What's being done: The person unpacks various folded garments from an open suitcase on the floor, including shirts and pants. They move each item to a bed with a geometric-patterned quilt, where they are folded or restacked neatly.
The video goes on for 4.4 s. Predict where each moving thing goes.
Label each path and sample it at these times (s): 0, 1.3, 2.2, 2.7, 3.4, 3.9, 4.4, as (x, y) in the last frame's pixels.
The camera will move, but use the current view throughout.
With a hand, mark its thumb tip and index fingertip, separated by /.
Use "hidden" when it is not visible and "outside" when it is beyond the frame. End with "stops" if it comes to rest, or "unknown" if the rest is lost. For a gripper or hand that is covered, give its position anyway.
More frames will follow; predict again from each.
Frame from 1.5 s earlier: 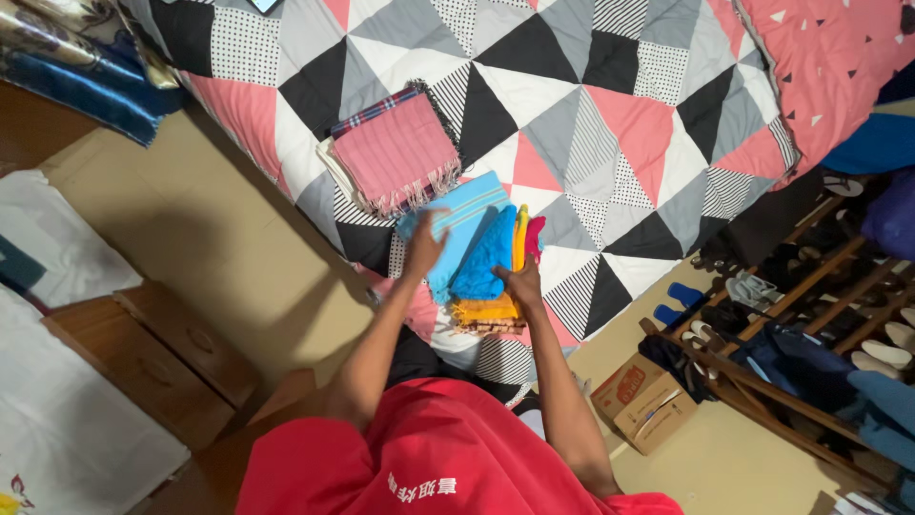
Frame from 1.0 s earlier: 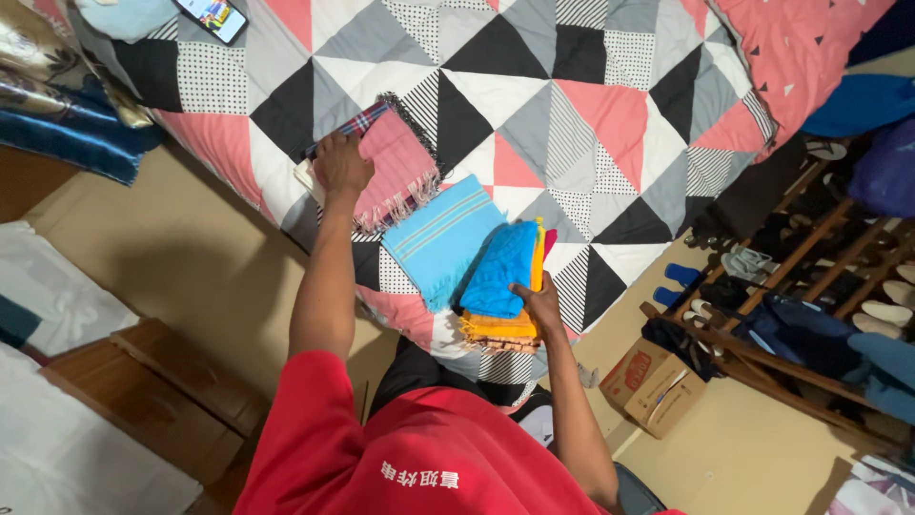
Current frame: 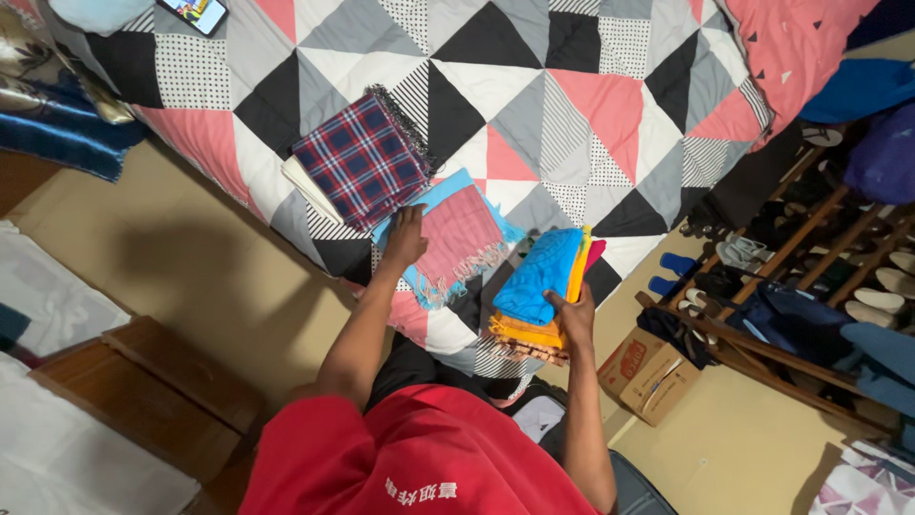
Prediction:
light blue fringed cloth: (443, 229) (443, 229) (394, 233) (378, 266) (204, 178) outside outside
pink fringed cloth: (457, 237) (451, 199) hidden hidden hidden hidden hidden
stack of colorful folded towels: (545, 290) (453, 253) (450, 265) (417, 287) (341, 252) (232, 250) (161, 284)
left hand: (430, 240)/(426, 205) (418, 263)/(389, 251) (420, 271)/(418, 260) (379, 290)/(374, 274) (303, 246)/(311, 233) (184, 253)/(192, 236) (73, 324)/(90, 295)
right hand: (546, 293)/(561, 282) (481, 224)/(494, 198) (474, 242)/(470, 232) (455, 276)/(448, 254) (376, 248)/(387, 226) (269, 236)/(279, 217) (208, 258)/(206, 230)

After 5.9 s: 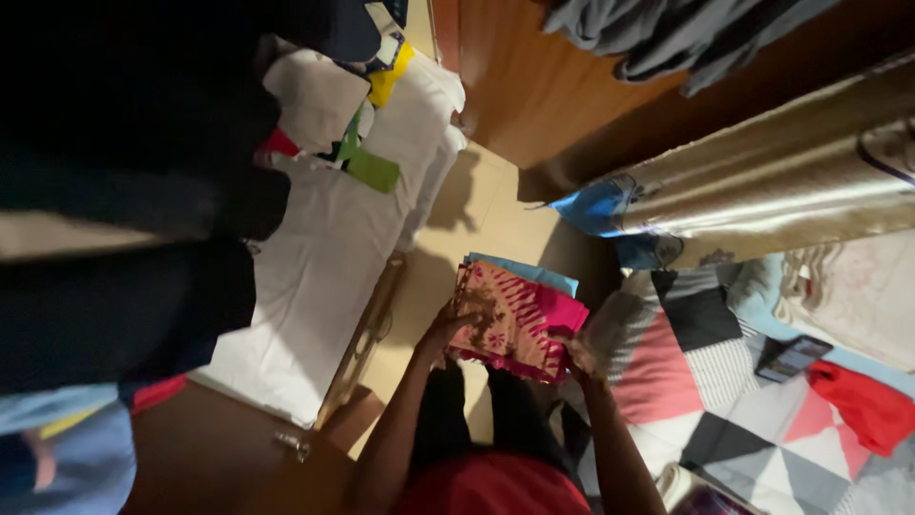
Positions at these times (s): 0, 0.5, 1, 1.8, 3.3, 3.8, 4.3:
light blue fringed cloth: (525, 273) (480, 218) (439, 204) (423, 208) (451, 246) stops
stack of colorful folded towels: (516, 320) (475, 249) (441, 227) (418, 220) (412, 229) stops
left hand: (480, 317)/(472, 291) (456, 235)/(437, 234) (421, 208)/(404, 208) (409, 202)/(391, 203) (460, 201)/(468, 194) (569, 233)/(574, 227) (676, 381)/(679, 374)
right hand: (562, 331)/(545, 324) (495, 259)/(490, 255) (446, 233)/(441, 231) (415, 226)/(412, 227) (461, 206)/(470, 198) (577, 248)/(585, 240) (671, 406)/(684, 401)

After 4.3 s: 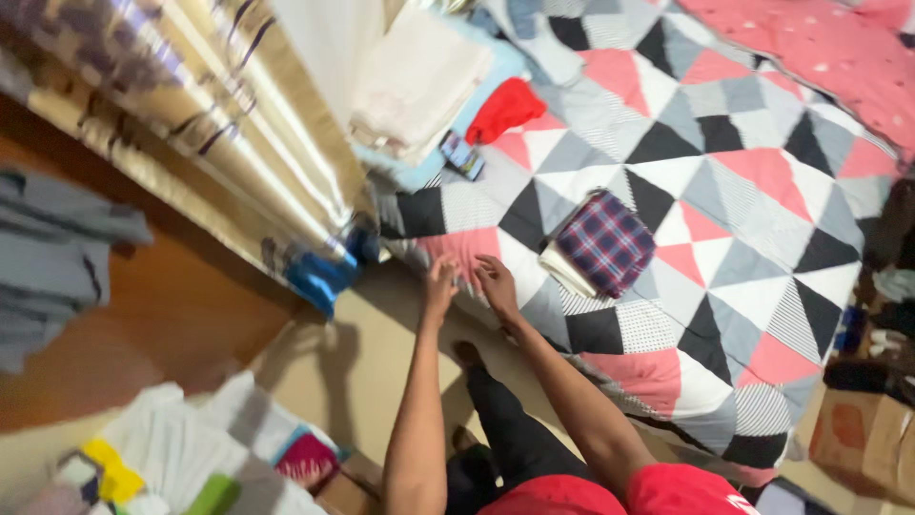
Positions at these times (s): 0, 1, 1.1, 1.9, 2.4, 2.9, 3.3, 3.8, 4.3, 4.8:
folded plaid and cream cloth stack: (602, 245) (608, 243) (609, 241) (609, 243) (600, 243) (489, 278) (404, 344) (357, 384) (350, 404) (302, 371)
left hand: (451, 263)/(453, 255) (589, 255)/(562, 252) (590, 252)/(561, 248) (591, 231)/(566, 219) (576, 248)/(561, 253) (473, 303)/(457, 309) (403, 377)/(398, 360) (359, 427)/(357, 397) (366, 436)/(355, 420) (361, 367)/(353, 362)
right hand: (476, 269)/(476, 256) (634, 238)/(653, 221) (630, 237)/(650, 219) (621, 257)/(621, 266) (611, 254)/(602, 256) (507, 278)/(501, 275) (427, 328)/(426, 319) (388, 356)/(399, 342) (379, 372)/(366, 353) (351, 398)/(320, 376)

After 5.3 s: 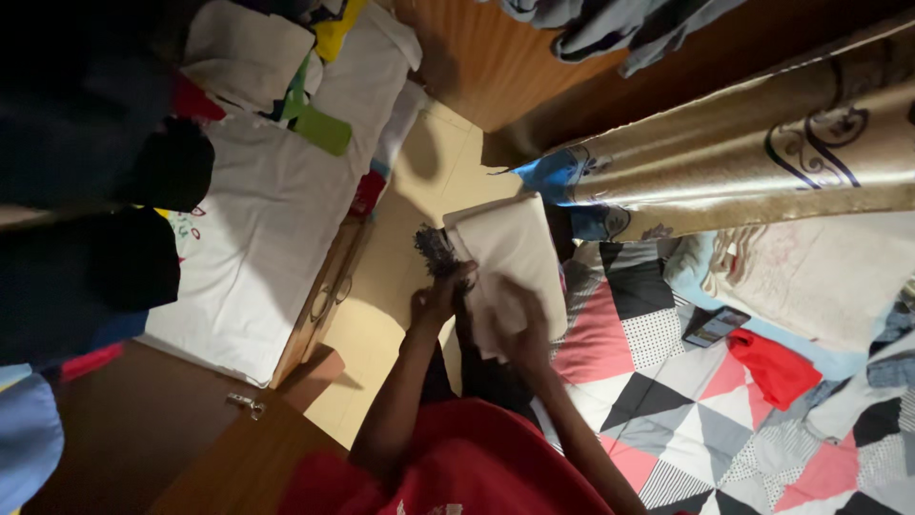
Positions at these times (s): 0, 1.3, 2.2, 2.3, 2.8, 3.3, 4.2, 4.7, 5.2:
folded plaid and cream cloth stack: (502, 269) (402, 193) (381, 190) (383, 193) (380, 202) (376, 195) stops
left hand: (467, 271)/(469, 269) (388, 202)/(363, 199) (367, 195)/(344, 195) (366, 192)/(343, 193) (362, 186)/(339, 188) (438, 251)/(434, 242) (587, 385)/(590, 375) (643, 473)/(638, 463) outside
right hand: (487, 310)/(503, 281) (397, 183)/(400, 161) (369, 172)/(367, 154) (369, 172)/(366, 153) (368, 183)/(375, 166) (446, 239)/(451, 231) (594, 400)/(599, 387) (634, 490)/(638, 477) outside

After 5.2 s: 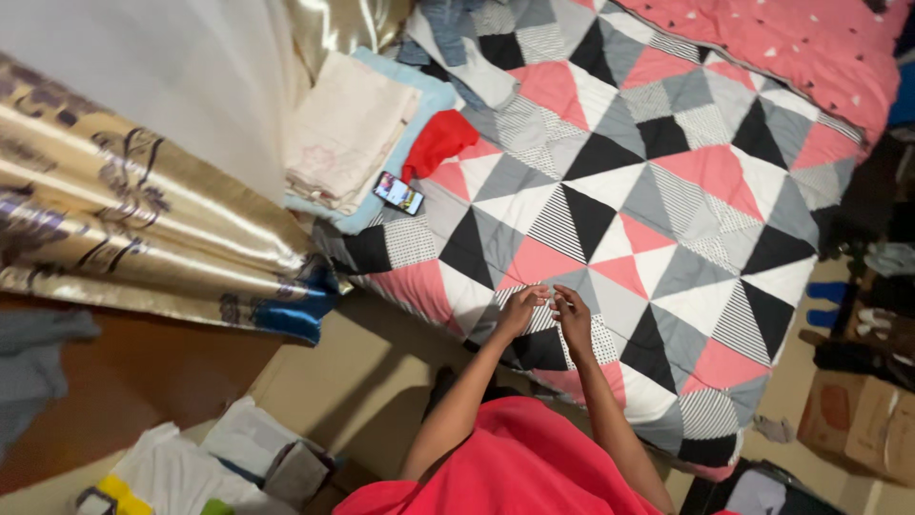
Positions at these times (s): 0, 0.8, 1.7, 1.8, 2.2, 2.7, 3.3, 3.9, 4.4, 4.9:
left hand: (540, 286)/(550, 283) (649, 363)/(655, 371) (719, 456)/(719, 466) (725, 459)/(726, 470) (760, 461)/(766, 470) (806, 447)/(816, 456) (827, 448)/(836, 453) outside outside outside
right hand: (556, 295)/(553, 285) (669, 398)/(677, 387) (718, 473)/(717, 463) (723, 473)/(723, 463) (763, 477)/(768, 470) (823, 473)/(828, 469) (856, 493)/(859, 486) outside outside outside

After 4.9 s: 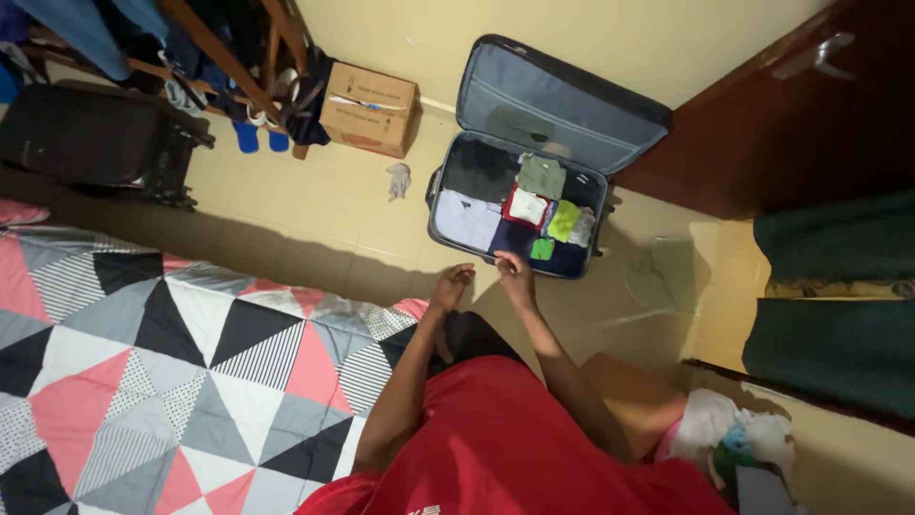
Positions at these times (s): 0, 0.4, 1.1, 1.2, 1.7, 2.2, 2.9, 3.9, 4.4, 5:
dark gray folded garment: (480, 169) (480, 169) (480, 169) (480, 169) (480, 169) (480, 169) (480, 169) (480, 169) (488, 177) (489, 205)
left hand: (472, 272)/(480, 260) (499, 251)/(503, 241) (535, 226)/(535, 221) (532, 226)/(532, 221) (511, 230)/(510, 220) (498, 241)/(499, 234) (497, 213)/(494, 207) (480, 193)/(477, 193) (483, 175)/(484, 183) (491, 219)/(494, 221)
right hand: (497, 260)/(494, 253) (536, 238)/(533, 232) (570, 193)/(564, 190) (563, 194)/(557, 189) (542, 209)/(537, 204) (539, 212)/(533, 208) (522, 187)/(517, 184) (503, 189)/(502, 187) (509, 193)/(507, 196) (524, 182)/(516, 190)

